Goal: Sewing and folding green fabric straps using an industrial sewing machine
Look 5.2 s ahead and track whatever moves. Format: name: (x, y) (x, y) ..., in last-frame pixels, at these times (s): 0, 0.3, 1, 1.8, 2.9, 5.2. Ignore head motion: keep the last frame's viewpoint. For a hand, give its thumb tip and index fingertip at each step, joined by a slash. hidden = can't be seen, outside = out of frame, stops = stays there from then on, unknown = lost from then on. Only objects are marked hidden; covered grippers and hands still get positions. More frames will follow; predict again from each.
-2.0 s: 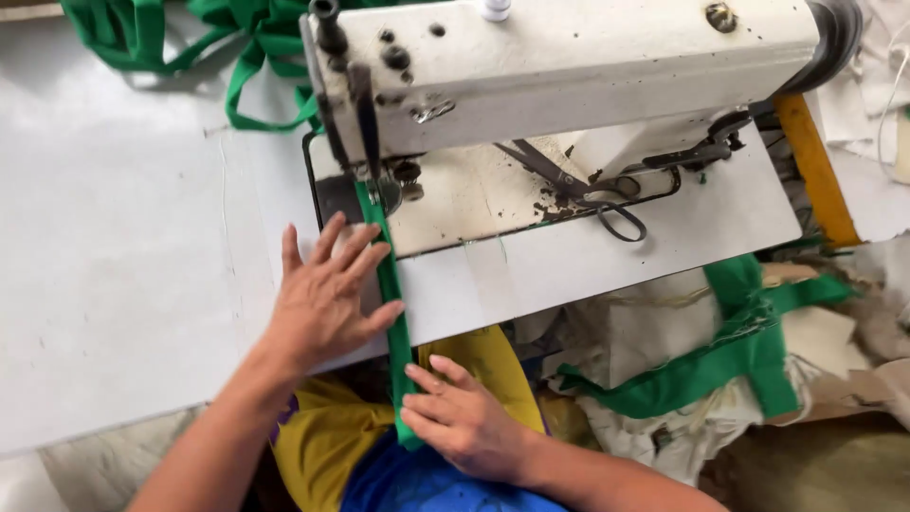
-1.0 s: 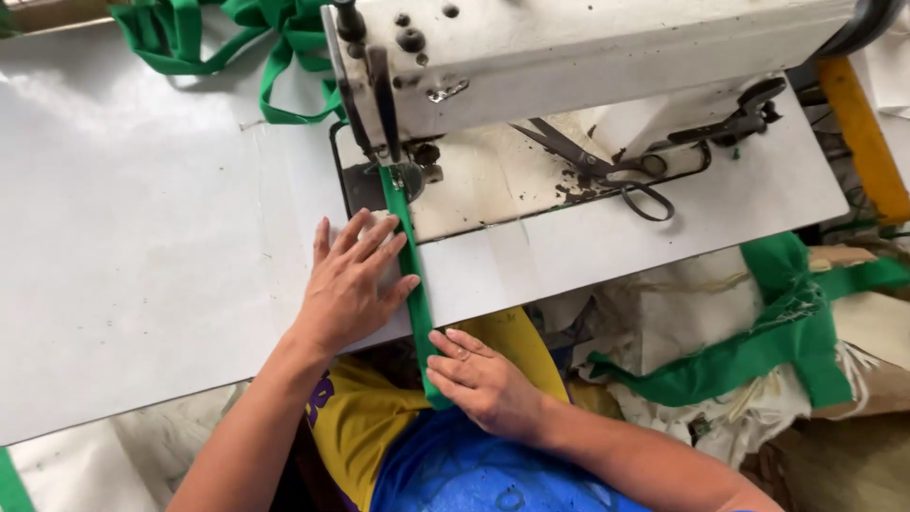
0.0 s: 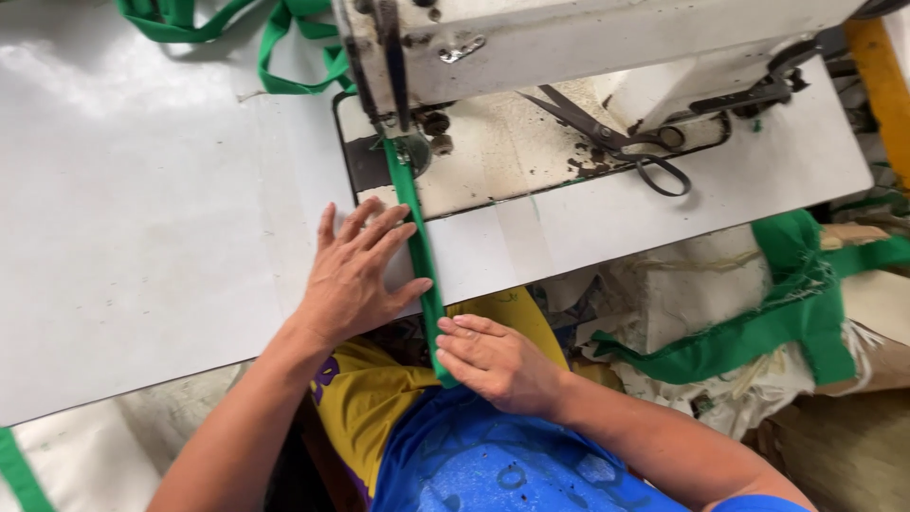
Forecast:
green fabric strap: (424, 270) (422, 266) (414, 238) (413, 237) (407, 220) hidden
left hand: (426, 285)/(410, 226) (426, 283)/(411, 232) (417, 237)/(406, 199) (419, 261)/(410, 229) (370, 133)/(374, 102) unknown
right hand: (452, 369)/(434, 355) (448, 366)/(435, 357) (440, 311)/(426, 305) (440, 311)/(423, 303) (404, 189)/(389, 185) unknown

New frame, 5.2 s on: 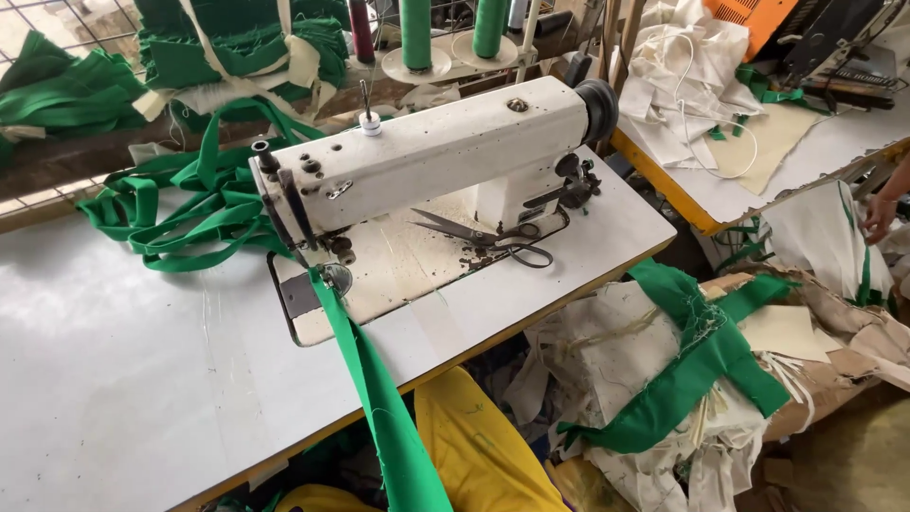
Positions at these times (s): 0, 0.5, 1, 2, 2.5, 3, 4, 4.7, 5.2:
green fabric strap: hidden (365, 429) (403, 445) hidden hidden (406, 459) (410, 470) (406, 465) (404, 465)

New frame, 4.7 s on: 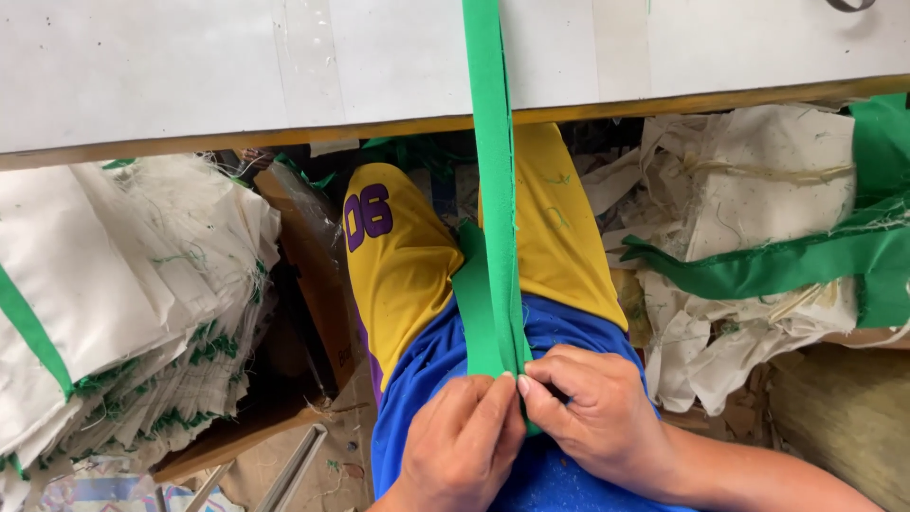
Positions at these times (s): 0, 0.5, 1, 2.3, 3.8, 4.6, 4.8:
green fabric strap: (499, 228) (498, 227) (492, 217) (519, 203) (508, 187) (513, 159) (513, 150)
left hand: (515, 393)/(511, 377) (531, 411)/(515, 375) (494, 406)/(494, 381) (518, 207)/(491, 216) (503, 235)/(488, 242) (503, 106)/(533, 138) (497, 96)/(478, 94)
right hand: (523, 380)/(527, 386) (524, 389)/(519, 411) (529, 390)/(511, 358) (545, 346)/(536, 349) (553, 351)/(546, 357) (538, 362)/(525, 350) (538, 358)/(524, 351)

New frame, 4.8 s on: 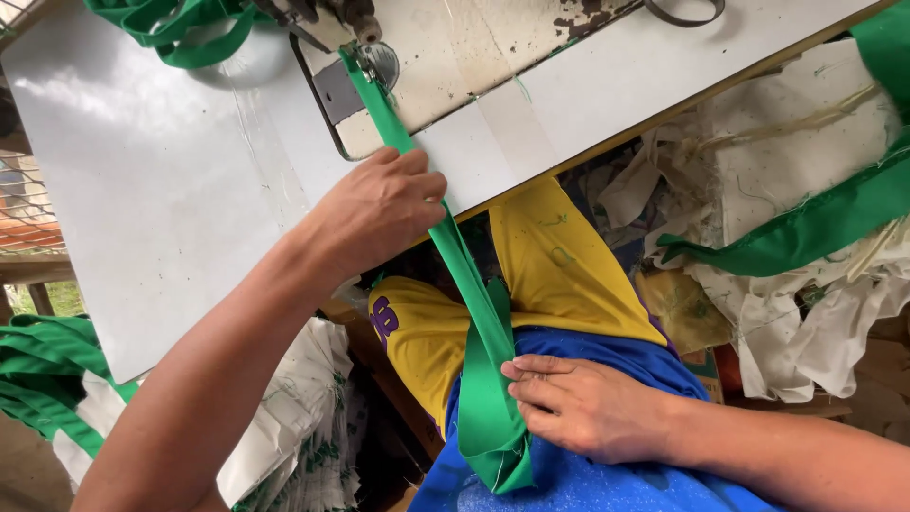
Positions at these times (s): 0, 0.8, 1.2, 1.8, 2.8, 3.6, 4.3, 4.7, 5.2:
green fabric strap: (456, 256) (460, 258) (459, 267) (459, 271) (443, 249) (437, 253) (435, 253) (445, 261) (447, 258)
left hand: (434, 220)/(417, 227) (423, 203)/(421, 223) (438, 217)/(438, 219) (453, 237)/(439, 245) (400, 154)/(394, 162) (409, 189)/(416, 191) (408, 182)/(383, 129) (424, 217)/(406, 163) (467, 292)/(472, 229)
right hand: (533, 416)/(526, 410) (531, 411)/(533, 407) (522, 415)/(519, 413) (512, 412)/(520, 415) (519, 402)/(528, 406) (522, 396)/(494, 391) (507, 423)/(498, 416) (513, 424)/(519, 416) (516, 412)/(516, 411)

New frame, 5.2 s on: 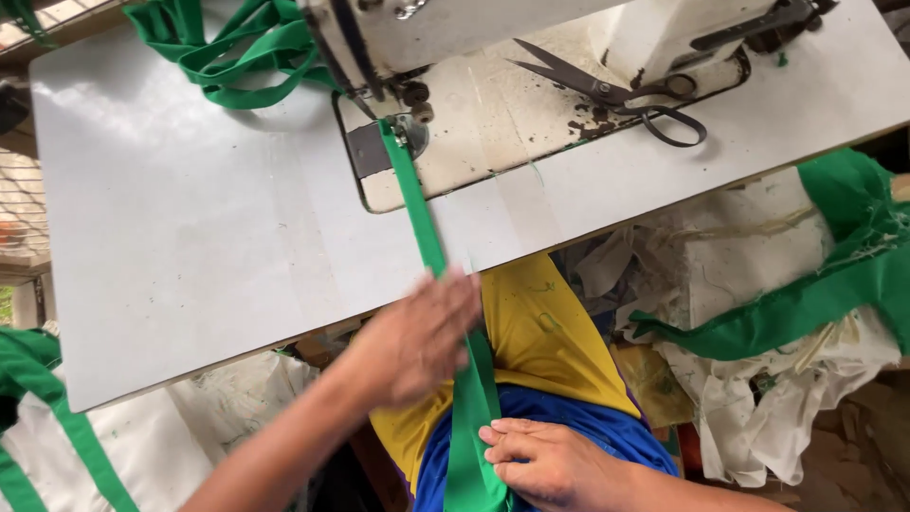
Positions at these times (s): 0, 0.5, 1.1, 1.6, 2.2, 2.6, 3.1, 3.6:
green fabric strap: (455, 313) (453, 313) (441, 292) (437, 266) (437, 263) (426, 239) (423, 236) (414, 213)
left hand: (472, 349)/(482, 289) (436, 257)/(419, 209) (437, 257)/(420, 218) (424, 216)/(409, 178) (446, 270)/(429, 231) (429, 226)/(415, 179) (430, 227)/(418, 200) (422, 220)/(411, 199)
right hand: (507, 474)/(506, 474) (509, 479)/(512, 475) (482, 435)/(491, 437) (469, 385)/(476, 389) (466, 372)/(467, 373) (448, 310)/(446, 310) (446, 298)/(436, 287) (436, 260)/(428, 258)

